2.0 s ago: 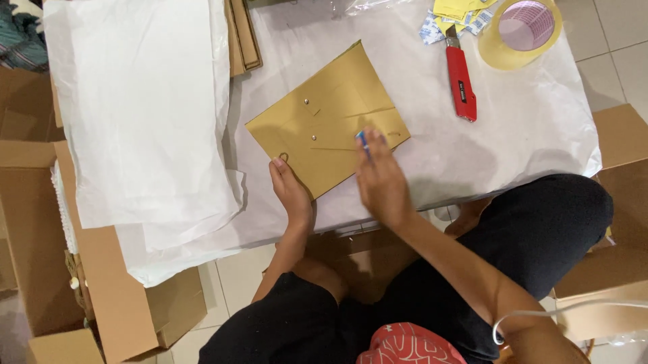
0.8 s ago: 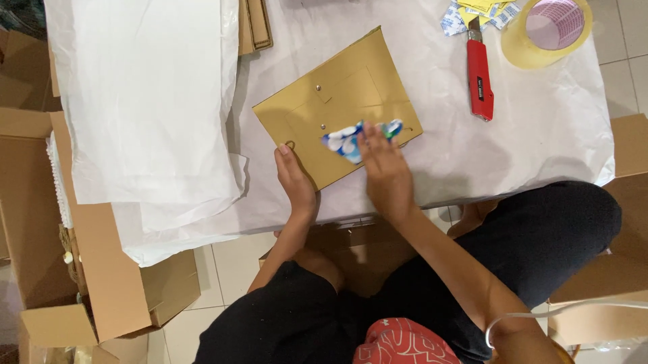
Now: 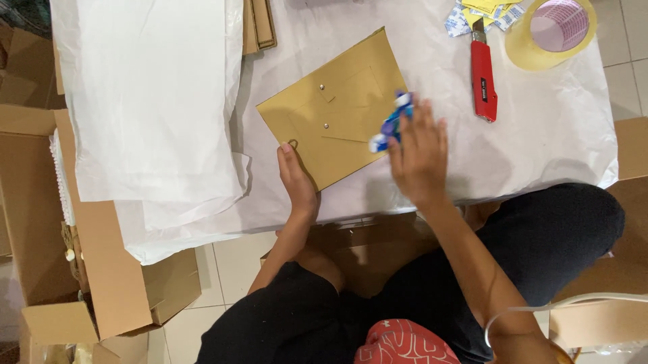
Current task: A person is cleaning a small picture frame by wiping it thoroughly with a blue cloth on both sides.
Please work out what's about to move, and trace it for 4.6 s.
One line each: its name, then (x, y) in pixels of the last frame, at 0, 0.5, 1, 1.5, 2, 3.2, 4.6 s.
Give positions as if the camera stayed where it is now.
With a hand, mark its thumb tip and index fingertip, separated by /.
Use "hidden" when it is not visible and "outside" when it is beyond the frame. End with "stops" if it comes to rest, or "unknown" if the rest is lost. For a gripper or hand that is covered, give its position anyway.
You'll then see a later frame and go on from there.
blue patterned cloth: (395, 121) (439, 114) (385, 124) (431, 108) (378, 124) (392, 118) (324, 176)
right hand: (391, 137)/(399, 112) (449, 124)/(442, 108) (364, 152)/(365, 122) (425, 124)/(429, 101) (342, 162)/(347, 131) (359, 157)/(366, 123) (316, 214)/(310, 193)

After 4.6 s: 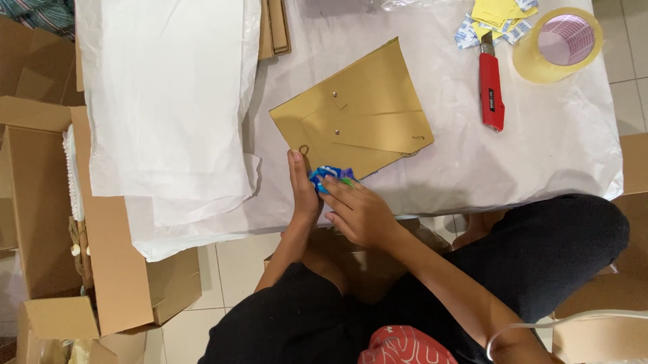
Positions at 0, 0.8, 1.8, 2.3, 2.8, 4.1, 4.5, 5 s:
gold picture frame: (352, 114) (361, 123) (362, 146) (362, 147) (361, 149) (365, 146) (365, 148) (378, 146)
blue patterned cloth: (333, 179) (332, 181) (310, 102) (313, 130) (317, 104) (340, 102) (335, 109) (354, 102)
left hand: (295, 151)/(308, 149) (303, 161)/(315, 153) (279, 162)/(322, 152) (280, 161)/(320, 152) (281, 164)/(318, 157) (286, 159)/(321, 159) (287, 121)/(303, 116) (270, 121)/(261, 102)
right hand: (324, 216)/(318, 196) (320, 217)/(315, 199) (301, 132)/(295, 106) (294, 163)/(285, 141) (296, 132)/(297, 109) (307, 108)/(317, 109) (302, 116)/(312, 117) (327, 105)/(331, 106)

